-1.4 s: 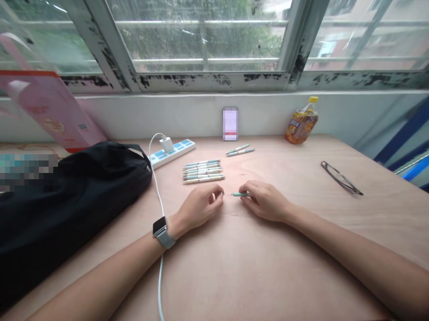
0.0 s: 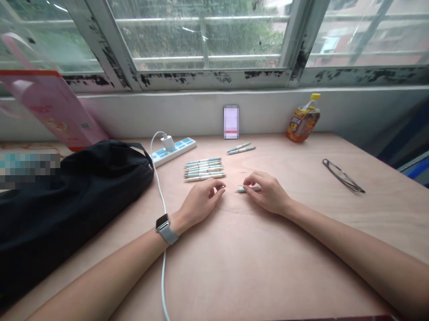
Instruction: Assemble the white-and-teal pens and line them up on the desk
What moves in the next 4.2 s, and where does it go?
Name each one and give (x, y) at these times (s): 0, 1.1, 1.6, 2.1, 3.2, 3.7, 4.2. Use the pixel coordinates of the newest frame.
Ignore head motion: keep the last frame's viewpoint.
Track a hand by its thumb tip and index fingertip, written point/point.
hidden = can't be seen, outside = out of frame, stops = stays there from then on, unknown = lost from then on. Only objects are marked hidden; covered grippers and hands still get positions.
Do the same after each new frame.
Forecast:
white and teal-green pen: (255, 188) (261, 187) (255, 190) (250, 193) (244, 189) stops
left hand: (224, 189)/(227, 187) (234, 201)/(231, 207) (225, 191)/(226, 191) stops
right hand: (246, 185)/(246, 188) (234, 201)/(235, 201) (255, 191)/(256, 190) (251, 194)/(252, 194) (246, 190)/(246, 190) (247, 189)/(244, 188) (247, 188)/(246, 184)

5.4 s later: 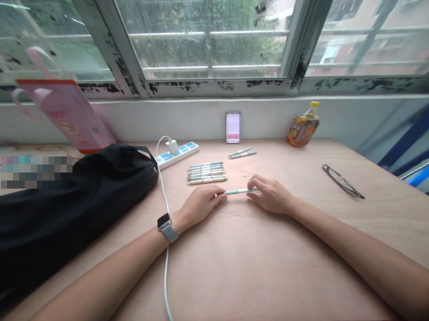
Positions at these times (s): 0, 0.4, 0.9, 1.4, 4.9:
white and teal-green pen: (244, 191) (243, 192) (246, 188) (248, 185) (213, 188)
left hand: (226, 195)/(228, 198) (226, 195)/(227, 197) (225, 193)/(225, 199) (232, 202)/(229, 211) unknown
right hand: (248, 193)/(248, 190) (248, 192)/(250, 192) (250, 185)/(257, 190) (241, 192)/(239, 190) (249, 155)/(247, 153)

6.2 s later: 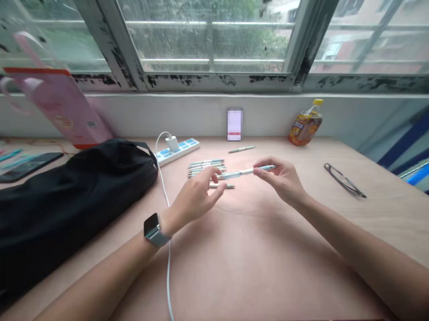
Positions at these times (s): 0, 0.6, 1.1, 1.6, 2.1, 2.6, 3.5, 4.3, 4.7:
white and light-blue pen: (246, 171) (245, 186) (245, 198) (246, 202) (247, 204) (247, 205) (251, 202) stops
left hand: (223, 183)/(222, 176) (228, 198)/(228, 194) (227, 199)/(229, 186) (228, 204)/(222, 212) (228, 203)/(221, 214) (229, 204)/(222, 215) (228, 199)/(222, 212) (231, 209)/(231, 207) (227, 207)/(225, 214)
right hand: (253, 168)/(255, 168) (253, 182)/(251, 182) (245, 197)/(239, 200) (243, 203)/(247, 205) (243, 209)/(243, 201) (243, 204)/(243, 211) (245, 203)/(242, 200) (241, 204)/(236, 204) (240, 206)/(235, 205)

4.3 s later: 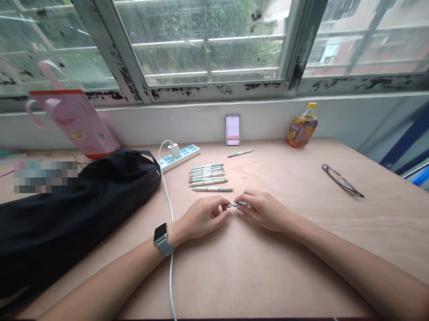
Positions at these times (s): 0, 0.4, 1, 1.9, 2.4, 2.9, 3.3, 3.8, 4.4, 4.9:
white and light-blue pen: (249, 205) (248, 206) (255, 199) (260, 200) (260, 200) (260, 200) (260, 200) (260, 200) (260, 200) (256, 199)
left hand: (229, 211)/(230, 209) (225, 210)/(223, 216) (222, 202)/(222, 208) (229, 209)/(228, 214) (230, 209)/(219, 215) (232, 214)/(225, 216) (233, 215)/(227, 217) (232, 215)/(226, 220) (233, 215)/(226, 217) (225, 205)/(217, 211)
right hand: (239, 207)/(235, 207) (238, 209)/(233, 208) (246, 202)/(243, 201) (237, 207)/(237, 210) (244, 199)/(243, 203) (235, 210)/(236, 213) (233, 213)/(234, 213) (232, 213)/(232, 215) (232, 212)/(233, 214) (258, 199)/(254, 200)

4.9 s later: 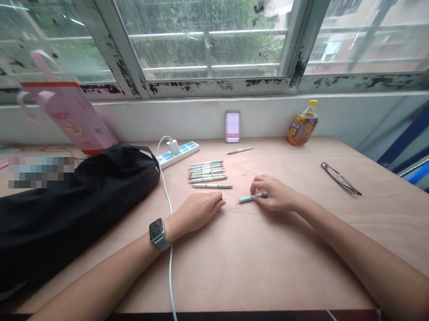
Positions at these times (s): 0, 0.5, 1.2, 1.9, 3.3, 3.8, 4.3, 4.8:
white and light-blue pen: (255, 196) (247, 197) (246, 198) (245, 198) (241, 199) stops
right hand: (257, 196)/(253, 197) (250, 197)/(248, 199) (248, 198)/(246, 200) (248, 198)/(246, 201) (243, 201)/(244, 204) (243, 199)/(246, 201) (243, 198)/(247, 204) (242, 202)/(243, 198)

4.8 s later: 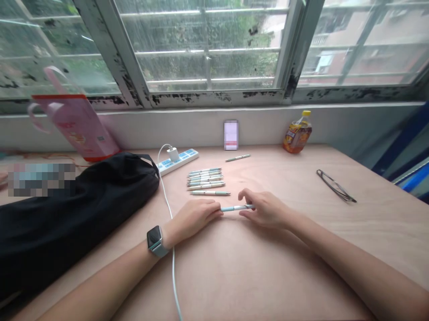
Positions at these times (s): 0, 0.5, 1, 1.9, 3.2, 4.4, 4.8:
white and light-blue pen: (239, 208) (240, 208) (238, 208) (237, 202) (211, 190) (248, 186) (244, 186)
white and teal-green pen: (238, 158) (238, 158) (238, 158) (238, 158) (236, 158) (256, 180) (251, 189)
left hand: (223, 211)/(214, 217) (223, 212)/(214, 217) (223, 211)/(214, 217) (221, 209)/(218, 210) (199, 191)/(198, 189) (249, 183)/(242, 162) (237, 194)/(235, 195)
right hand: (240, 210)/(241, 205) (239, 206)/(246, 211) (238, 210)/(243, 210) (235, 207)/(234, 201) (243, 157)/(240, 157) (273, 181)/(267, 180) (263, 187)/(260, 191)

